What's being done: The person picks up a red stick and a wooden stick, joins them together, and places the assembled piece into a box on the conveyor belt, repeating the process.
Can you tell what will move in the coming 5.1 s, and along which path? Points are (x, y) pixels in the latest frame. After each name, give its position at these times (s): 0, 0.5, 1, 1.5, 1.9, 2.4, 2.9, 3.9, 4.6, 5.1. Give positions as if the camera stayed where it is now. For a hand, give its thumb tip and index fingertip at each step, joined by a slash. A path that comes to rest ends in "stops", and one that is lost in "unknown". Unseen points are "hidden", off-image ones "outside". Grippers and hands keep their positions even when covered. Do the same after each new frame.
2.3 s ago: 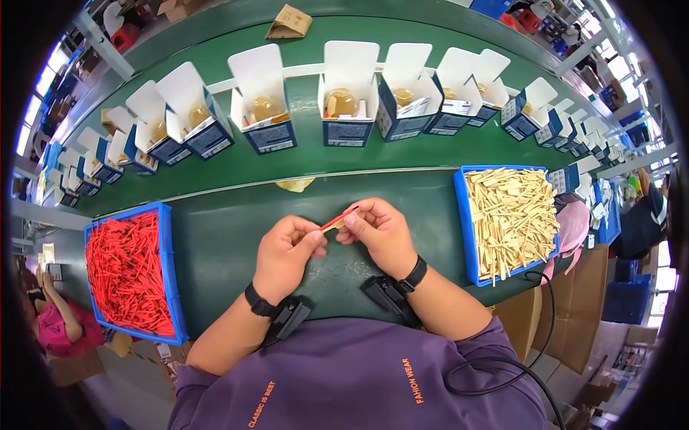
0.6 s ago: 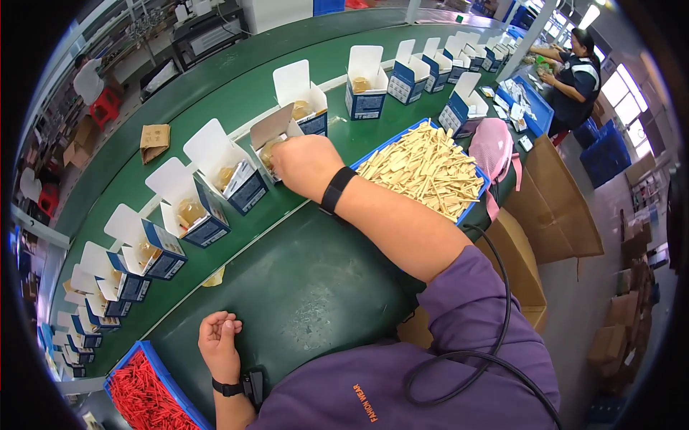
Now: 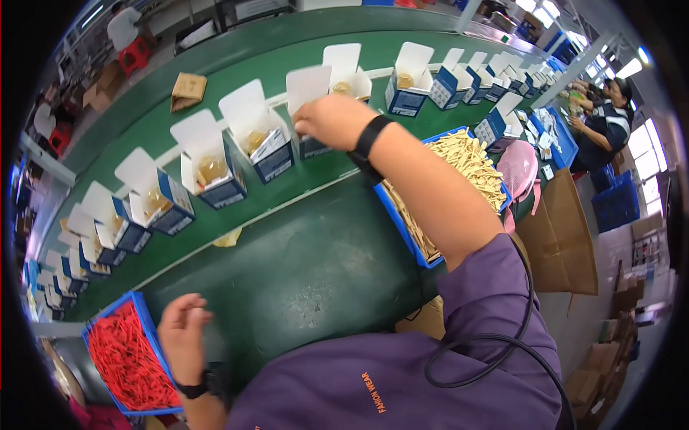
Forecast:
red stick: hidden hidden hidden (255, 251) (290, 252) (355, 103) hidden hidden hidden hidden
wooden stick: hidden (405, 195) (302, 250) (290, 268) (293, 255) (359, 104) hidden hidden hidden hidden
wooden stick: hidden hidden hidden hidden hidden hidden hidden hidden (434, 130) (335, 242)
open blue and white box: (347, 81) (347, 81) (347, 81) (347, 81) (347, 81) (347, 81) (343, 89) (341, 96) stops
left hand: (196, 312)/(195, 300) (138, 371)/(134, 359) (154, 332)/(149, 320) (268, 261)/(267, 255) (284, 263)/(285, 261) (249, 280)/(249, 274) (254, 280)/(254, 273) (163, 360)/(161, 353) (165, 350)/(167, 347) (322, 245)/(326, 247)
right hand: (302, 127)/(304, 125) (413, 195)/(408, 189) (315, 216)/(309, 222) (292, 242)/(287, 248) (296, 243)/(289, 245) (377, 91)/(377, 96) (338, 102)/(344, 105) (437, 157)/(439, 152) (437, 134)/(438, 136) (331, 247)/(328, 240)

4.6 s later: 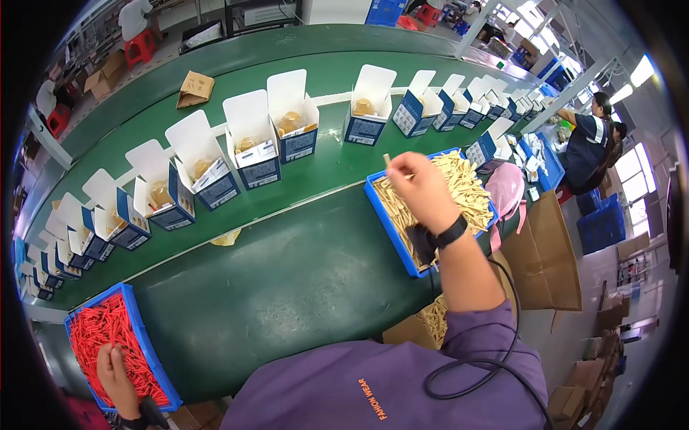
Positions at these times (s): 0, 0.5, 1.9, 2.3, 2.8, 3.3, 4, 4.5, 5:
red stick: hidden (273, 258) hidden (351, 128) hidden hidden hidden hidden hidden
wooden stick: (389, 163) (275, 273) hidden hidden hidden hidden hidden hidden hidden
red stick: hidden (269, 257) (266, 261) (268, 261) (274, 260) (280, 261) (301, 273) (303, 249) (325, 263)
wooden stick: hidden hidden hidden hidden hidden hidden (308, 268) (309, 245) (328, 266)
left hand: (116, 350)/(118, 349) (260, 275)/(266, 278) (257, 281)/(266, 288) (261, 279)/(268, 286) (266, 277)/(273, 284) (266, 276)/(274, 288) (288, 278)/(292, 291) (301, 263)/(308, 270) (317, 271)/(321, 272)
right hand: (391, 168)/(393, 170) (269, 278)/(268, 270) (358, 106)/(364, 109) (360, 123)/(365, 126) (346, 128)/(351, 131) (419, 171)/(425, 168) (314, 273)/(311, 271) (306, 250)/(300, 253) (336, 248)/(334, 245)

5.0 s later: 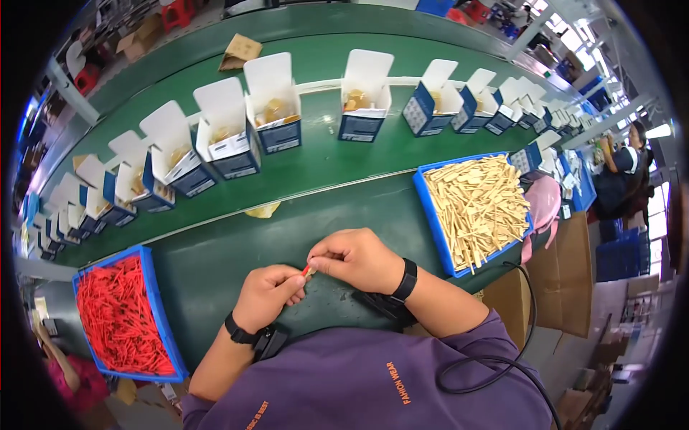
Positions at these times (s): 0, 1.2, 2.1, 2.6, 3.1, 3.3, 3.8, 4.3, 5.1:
open blue and white box: (432, 104) (443, 107) (476, 98) (476, 98) (476, 98) (476, 98) (434, 82) (413, 69) (448, 98)
open blue and white box: (533, 157) (533, 157) (543, 164) (487, 112) (395, 103) (396, 100) (395, 115) stops
left hand: (298, 277)/(305, 278) (300, 264)/(304, 255) (325, 267)/(324, 253) (326, 265)/(329, 254) (337, 266)/(340, 255) (338, 261)/(341, 251) (341, 258)/(343, 247) (350, 264)/(351, 249) unknown
right hand: (319, 257)/(318, 252) (423, 112)/(425, 114) (536, 174)/(542, 173) (482, 148)/(496, 145) (384, 133)/(391, 127) (383, 137)/(386, 117) (410, 98)/(407, 82) (395, 86)/(397, 71) (419, 122)/(424, 124)

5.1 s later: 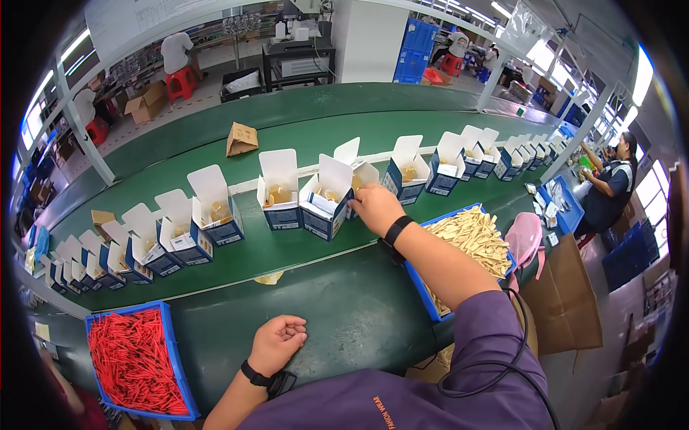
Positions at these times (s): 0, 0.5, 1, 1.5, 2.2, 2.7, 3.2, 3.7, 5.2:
folded white leaflet: hidden hidden hidden (377, 167) (366, 166) hidden hidden hidden (367, 182)
right hand: (352, 202)/(359, 203) (362, 184)/(354, 177) (365, 187)/(358, 181) (382, 169)/(379, 162) (374, 162)/(366, 161) (360, 179)/(356, 178) (362, 169)/(355, 168) (355, 180)/(355, 181) (462, 234)/(466, 230)

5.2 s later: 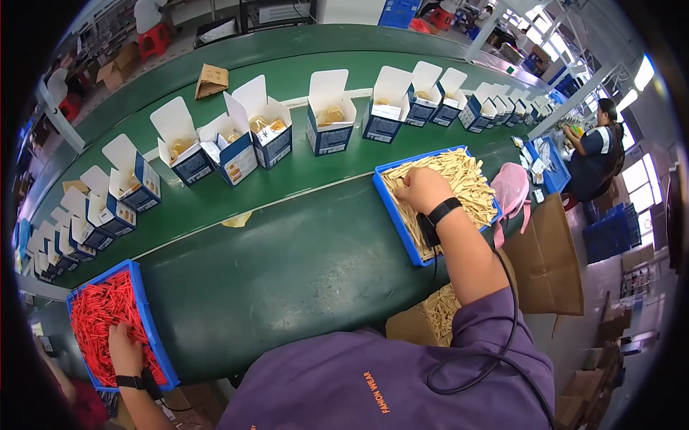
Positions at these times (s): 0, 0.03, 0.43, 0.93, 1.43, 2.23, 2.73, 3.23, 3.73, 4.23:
red stick: hidden hidden hidden hidden (292, 235) (293, 251) (290, 234) (294, 233) (318, 116) hidden
wooden stick: hidden hidden hidden hidden hidden (309, 248) (295, 233) (302, 230) (321, 116) hidden
left hand: (124, 338)/(120, 323) (125, 339)/(122, 326) (118, 336)/(117, 329) (109, 327)/(110, 323) (278, 243)/(275, 238) (290, 253)/(291, 249) (286, 243)/(287, 239) (295, 242)/(295, 236) (308, 242)/(308, 233) (312, 242)/(311, 233)
right hand: (404, 191)/(410, 186) (403, 189)/(410, 185) (402, 183)/(409, 185) (423, 172)/(426, 172) (416, 179)/(422, 180) (298, 249)/(301, 245) (296, 235)/(294, 234) (303, 234)/(299, 232) (326, 112)/(330, 111) (321, 137)/(327, 138)

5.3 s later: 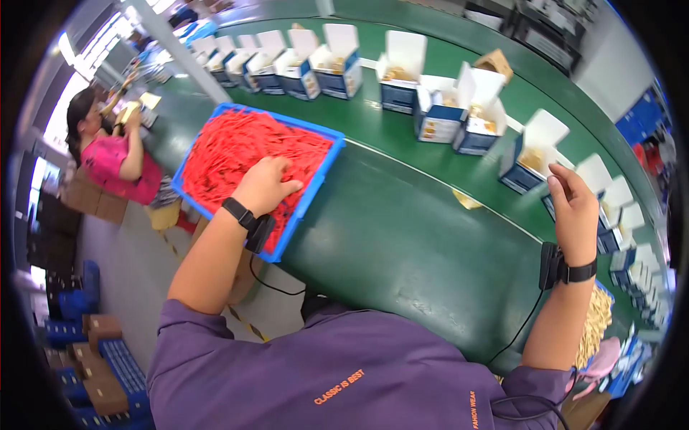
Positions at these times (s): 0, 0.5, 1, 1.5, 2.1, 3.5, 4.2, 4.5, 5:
red stick: hidden hidden hidden (485, 242) (566, 172) hidden hidden hidden hidden
wooden stick: hidden hidden (583, 273) (482, 249) (566, 175) hidden hidden hidden hidden
wooden stick: hidden hidden hidden hidden hidden hidden (584, 266) (506, 265) (500, 269)
left hand: (286, 181)/(282, 172) (250, 169)/(253, 165) (264, 150)/(268, 148) (478, 246)/(478, 247) (471, 249)/(473, 247) (283, 182)/(294, 169) (357, 175)/(358, 172) (492, 247)/(494, 244) (505, 261)/(503, 259)
right hand: (549, 176)/(549, 167) (576, 294)/(579, 289) (580, 275)/(578, 276) (489, 244)/(482, 241) (577, 171)/(580, 176) (594, 293)/(596, 287) (584, 276)/(585, 271) (510, 268)/(509, 263) (503, 272)/(502, 271)

